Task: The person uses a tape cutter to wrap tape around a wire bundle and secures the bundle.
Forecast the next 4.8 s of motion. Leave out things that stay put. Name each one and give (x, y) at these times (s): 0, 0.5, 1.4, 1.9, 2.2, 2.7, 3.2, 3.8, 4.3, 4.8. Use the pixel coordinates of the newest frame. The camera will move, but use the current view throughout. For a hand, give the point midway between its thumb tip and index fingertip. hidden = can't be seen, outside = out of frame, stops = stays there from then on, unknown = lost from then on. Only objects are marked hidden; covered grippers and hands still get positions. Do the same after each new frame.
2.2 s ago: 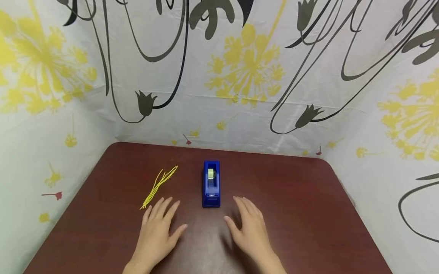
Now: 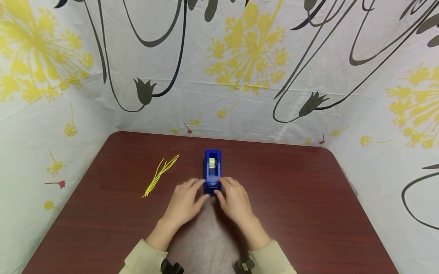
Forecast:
right hand: (221, 185) (220, 184) (220, 183) (218, 181) (216, 181) (216, 177) (216, 176) (216, 183) (216, 186) (216, 189)

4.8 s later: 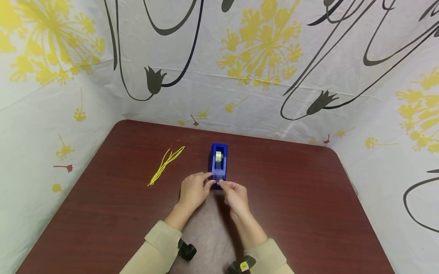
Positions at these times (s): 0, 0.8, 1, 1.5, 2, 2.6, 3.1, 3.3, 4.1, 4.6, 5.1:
clear tape strip: (218, 174) (218, 177) (218, 177) (218, 179) (218, 180) (218, 182) (219, 184) (218, 185) (217, 187) stops
right hand: (222, 182) (222, 187) (221, 188) (221, 190) (221, 191) (221, 194) (221, 196) (221, 197) (220, 202) stops

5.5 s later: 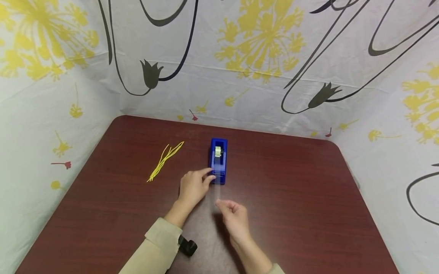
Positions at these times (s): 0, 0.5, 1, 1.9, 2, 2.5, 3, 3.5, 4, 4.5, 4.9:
left hand: (218, 172) (218, 172) (217, 172) (206, 173) (201, 172) (190, 172) (177, 170) (166, 166) (162, 167) (158, 170) (156, 170)

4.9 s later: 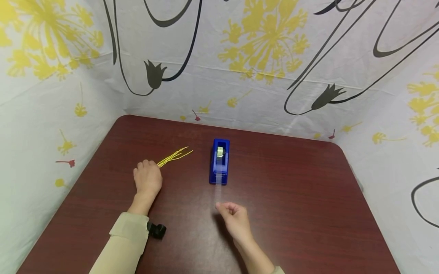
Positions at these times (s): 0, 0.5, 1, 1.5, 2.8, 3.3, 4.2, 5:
yellow wire bundle: (167, 160) (163, 160) (165, 162) (167, 160) (178, 176) (182, 181) (193, 190) (207, 191)
left hand: (158, 169) (157, 169) (159, 168) (159, 165) (170, 178) (173, 183) (185, 190) (199, 192)

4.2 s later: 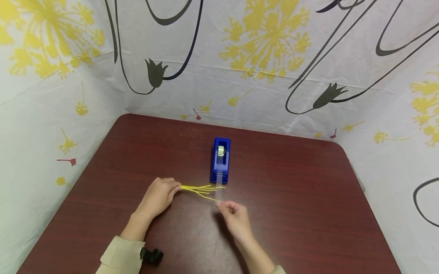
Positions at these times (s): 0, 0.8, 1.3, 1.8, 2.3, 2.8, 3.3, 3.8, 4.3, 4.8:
yellow wire bundle: (193, 189) (208, 190) (218, 195) (222, 196) (224, 197) stops
left hand: (186, 188) (200, 191) (209, 194) (213, 195) (216, 197) stops

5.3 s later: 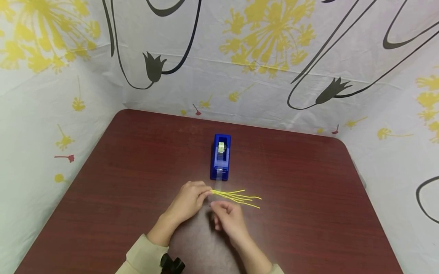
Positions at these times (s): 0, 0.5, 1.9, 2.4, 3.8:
right hand: (213, 206) (218, 198) (223, 192) stops

